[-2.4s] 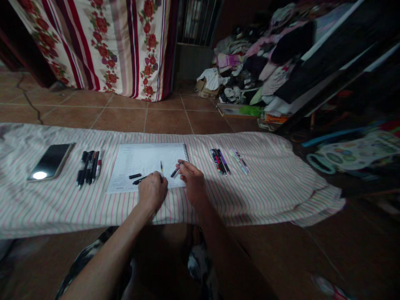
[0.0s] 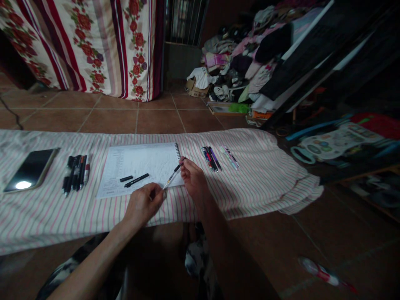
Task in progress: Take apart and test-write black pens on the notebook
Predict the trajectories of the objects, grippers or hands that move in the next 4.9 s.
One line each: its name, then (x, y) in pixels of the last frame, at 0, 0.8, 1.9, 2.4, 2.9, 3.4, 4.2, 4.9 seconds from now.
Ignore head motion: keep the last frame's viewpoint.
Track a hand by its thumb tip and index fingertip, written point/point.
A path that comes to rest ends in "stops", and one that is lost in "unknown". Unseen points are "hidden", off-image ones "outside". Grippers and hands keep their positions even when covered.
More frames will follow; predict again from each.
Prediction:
black pen front section: (179, 166) (177, 167) (173, 168) (172, 170) (170, 168) (169, 170) stops
left hand: (161, 191)/(160, 197) (160, 190)/(160, 194) (163, 187)/(162, 188) (162, 188)/(161, 184) (162, 186)/(161, 189) (165, 186)/(165, 189) stops
right hand: (183, 160)/(182, 159) (180, 162)/(179, 159) (177, 162)/(176, 160) (176, 162)/(175, 161) (174, 163)/(172, 161) (172, 164)/(169, 162) (170, 167)/(165, 166) (170, 165)/(165, 165)

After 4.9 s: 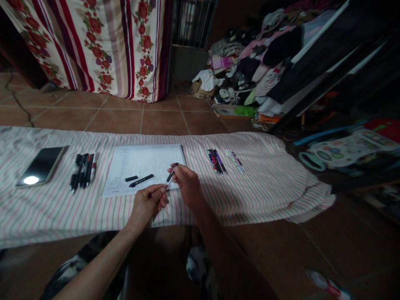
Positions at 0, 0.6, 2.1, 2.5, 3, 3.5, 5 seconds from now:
black pen front section: (172, 172) (171, 174) (167, 177) (167, 176) (172, 170) (180, 162) (178, 170)
clear pen barrel with ink refill: (166, 186) (166, 187) (165, 190) (163, 188) (166, 183) (159, 181) (156, 181)
left hand: (168, 189)/(169, 188) (169, 189)/(169, 189) (171, 193)/(170, 187) (168, 189)/(169, 188) (169, 191)/(168, 197) (162, 190)/(160, 196) (158, 189)/(156, 196)
right hand: (176, 167)/(171, 167) (176, 167)/(171, 168) (171, 170)/(165, 168) (170, 169)/(165, 169) (177, 164)/(172, 162) (180, 161)/(178, 157) (182, 167)/(177, 165)

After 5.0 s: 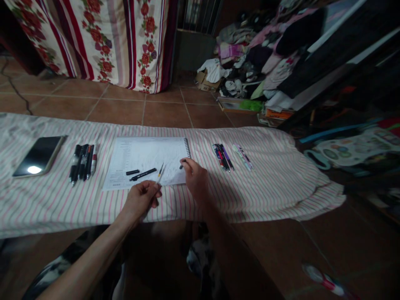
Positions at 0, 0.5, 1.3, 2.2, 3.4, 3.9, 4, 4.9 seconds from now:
black pen front section: (183, 165) (186, 161) (177, 165) (179, 157) (172, 163) stops
clear pen barrel with ink refill: (159, 176) (160, 176) (161, 171) (161, 171) (161, 175) (153, 179) (152, 179) (135, 163)
left hand: (162, 185)/(159, 191) (162, 184)/(160, 191) (163, 181)/(164, 184) (164, 179)/(164, 182) (162, 183)/(165, 186) (156, 190)/(157, 190) (154, 190)/(155, 191) (136, 174)/(139, 172)
right hand: (188, 162)/(181, 160) (188, 162)/(182, 160) (179, 164)/(177, 161) (185, 157)/(184, 156) unknown

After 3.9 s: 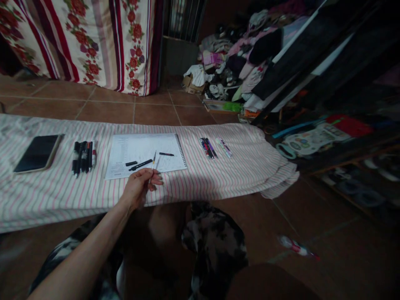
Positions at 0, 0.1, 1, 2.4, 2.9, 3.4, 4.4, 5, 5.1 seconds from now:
black pen front section: (166, 154) (166, 154) (169, 153) (172, 143) (170, 143) (169, 144) (164, 145) (162, 148) (162, 148)
clear pen barrel with ink refill: (153, 164) (152, 164) (137, 152) (152, 150) (154, 150) (153, 151) (155, 152) (154, 155) (154, 156)
left hand: (156, 173)/(157, 174) (155, 173)/(156, 174) (139, 160)/(141, 160) (147, 152)/(147, 152) (151, 152)/(149, 153) (150, 152)/(148, 153) (156, 151)/(158, 154) (158, 155)/(159, 159) (158, 156)/(159, 159)

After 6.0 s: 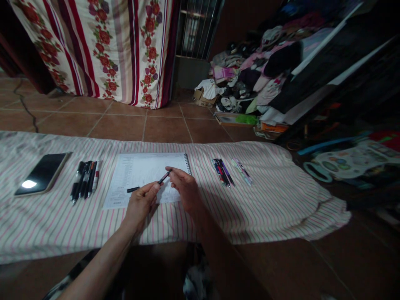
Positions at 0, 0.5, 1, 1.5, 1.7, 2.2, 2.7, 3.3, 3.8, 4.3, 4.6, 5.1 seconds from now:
black pen front section: (165, 176) (165, 178) (168, 178) (166, 180) (167, 182) (174, 178) (176, 179) (171, 180) (173, 179) (175, 179) (178, 179) (177, 182)
clear pen barrel with ink refill: (156, 186) (157, 187) (160, 187) (159, 189) (159, 190) (164, 189) (168, 193) hidden hidden (171, 189) stops
left hand: (161, 183)/(163, 185) (162, 188)/(164, 187) (165, 187)/(166, 194) (164, 188)/(165, 193) (161, 184)/(161, 200) (157, 187)/(166, 193) (166, 196)/(164, 197) (171, 190)/(173, 184) (172, 193)/(175, 194) (171, 189)/(175, 189) (172, 190)/(177, 189) (173, 192)/(176, 191)
right hand: (171, 172)/(166, 168) (170, 173)/(168, 178) (174, 171)/(166, 171) (169, 174)/(164, 175) (171, 173)/(166, 175) (178, 169)/(176, 169) (178, 171)/(174, 173) (174, 176)/(169, 176) (169, 179)/(165, 178) (179, 175)/(172, 174) (183, 174)/(175, 172) (181, 177)/(173, 177)

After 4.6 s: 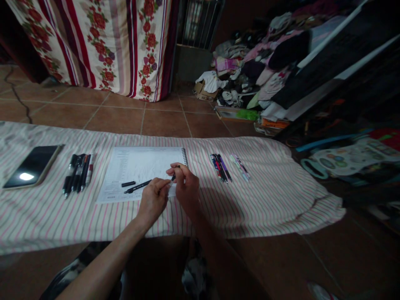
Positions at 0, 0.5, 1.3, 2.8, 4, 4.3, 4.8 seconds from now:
left hand: (168, 185)/(173, 184) (169, 187)/(173, 186) (165, 188)/(170, 195) (170, 185)/(174, 188) stops
right hand: (179, 168)/(171, 167) (178, 172)/(169, 171) (164, 178)/(156, 176) (174, 169)/(169, 167) (173, 174)/(167, 176) (170, 175)/(164, 177) (172, 174)/(165, 171)

